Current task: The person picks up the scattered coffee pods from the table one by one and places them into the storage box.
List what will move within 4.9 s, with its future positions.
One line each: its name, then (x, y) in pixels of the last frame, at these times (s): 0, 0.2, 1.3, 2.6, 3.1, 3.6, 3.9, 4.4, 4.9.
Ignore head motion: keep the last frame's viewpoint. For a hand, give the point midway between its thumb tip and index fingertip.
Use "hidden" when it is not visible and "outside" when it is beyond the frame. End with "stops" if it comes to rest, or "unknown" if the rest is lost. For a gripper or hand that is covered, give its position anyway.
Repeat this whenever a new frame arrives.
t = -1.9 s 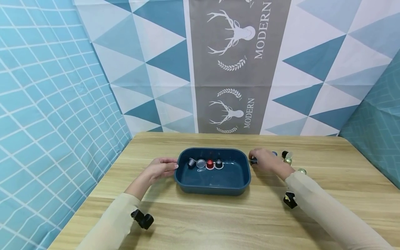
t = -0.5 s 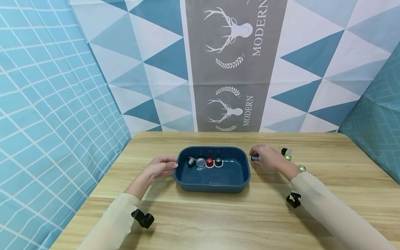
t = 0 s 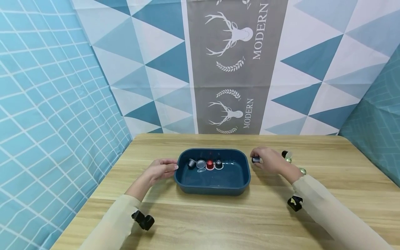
dark gray-blue coffee pod: (256, 160) (256, 159) (254, 156) (251, 157) (250, 157) (247, 158) (245, 158) (240, 159) (237, 158)
right hand: (251, 162) (251, 161) (249, 159) (245, 160) (244, 160) (241, 161) (239, 162) (235, 162) (233, 162)

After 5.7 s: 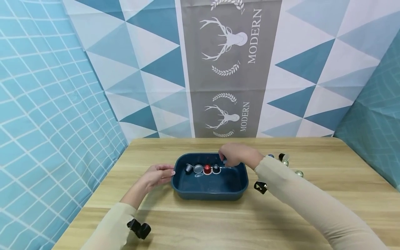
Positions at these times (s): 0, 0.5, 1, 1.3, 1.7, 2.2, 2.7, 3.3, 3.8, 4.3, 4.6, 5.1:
dark gray-blue coffee pod: (226, 162) (225, 166) (224, 169) stops
right hand: (222, 165) (218, 168) (216, 167) (216, 167) (216, 168) (218, 166) (221, 166) (232, 161) (248, 158) (264, 160) (275, 163) (286, 169)

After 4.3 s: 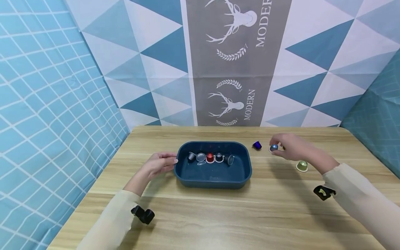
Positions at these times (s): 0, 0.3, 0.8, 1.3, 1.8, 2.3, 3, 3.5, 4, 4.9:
green coffee pod: (302, 165) (302, 165) (302, 165) (300, 163) (300, 163) (295, 161) (288, 154) (281, 153) (273, 152) (259, 149)
right hand: (269, 151) (281, 154) (292, 161) (295, 167) (295, 168) (292, 164) (283, 157) (276, 157) (267, 155) (254, 152)

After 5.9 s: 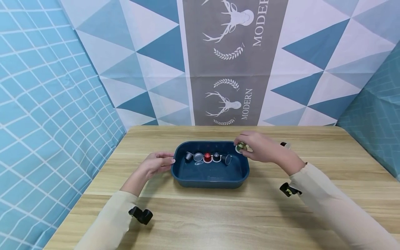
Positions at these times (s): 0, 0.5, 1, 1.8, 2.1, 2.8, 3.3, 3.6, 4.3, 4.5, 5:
green coffee pod: (241, 147) (234, 147) (226, 147) (210, 147) (203, 149) (193, 155) (190, 161) (188, 163) stops
right hand: (235, 150) (228, 151) (220, 151) (204, 151) (198, 153) (187, 159) (183, 164) (183, 166) (179, 164) (183, 164) (198, 157)

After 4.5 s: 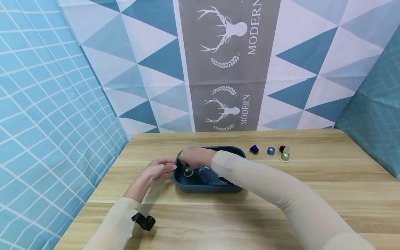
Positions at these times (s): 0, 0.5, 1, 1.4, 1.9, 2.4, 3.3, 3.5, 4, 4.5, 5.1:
green coffee pod: (284, 157) (284, 157) (284, 157) (284, 157) (284, 157) (284, 157) (284, 157) (281, 156) (282, 159) (279, 160) (272, 161)
right hand: (184, 169) (199, 161) (214, 155) (224, 153) (236, 149) (251, 149) (274, 155) (276, 158) (279, 164) (278, 163) (272, 164)

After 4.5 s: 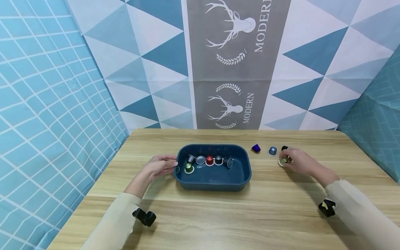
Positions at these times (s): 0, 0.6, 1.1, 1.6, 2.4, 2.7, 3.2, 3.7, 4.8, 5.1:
green coffee pod: (283, 160) (277, 161) (272, 160) (268, 160) (262, 158) (260, 157) (256, 155) (250, 152) (227, 149) (220, 147)
right hand: (280, 164) (274, 164) (268, 163) (264, 163) (258, 161) (256, 159) (252, 158) (246, 155) (222, 152) (215, 150)

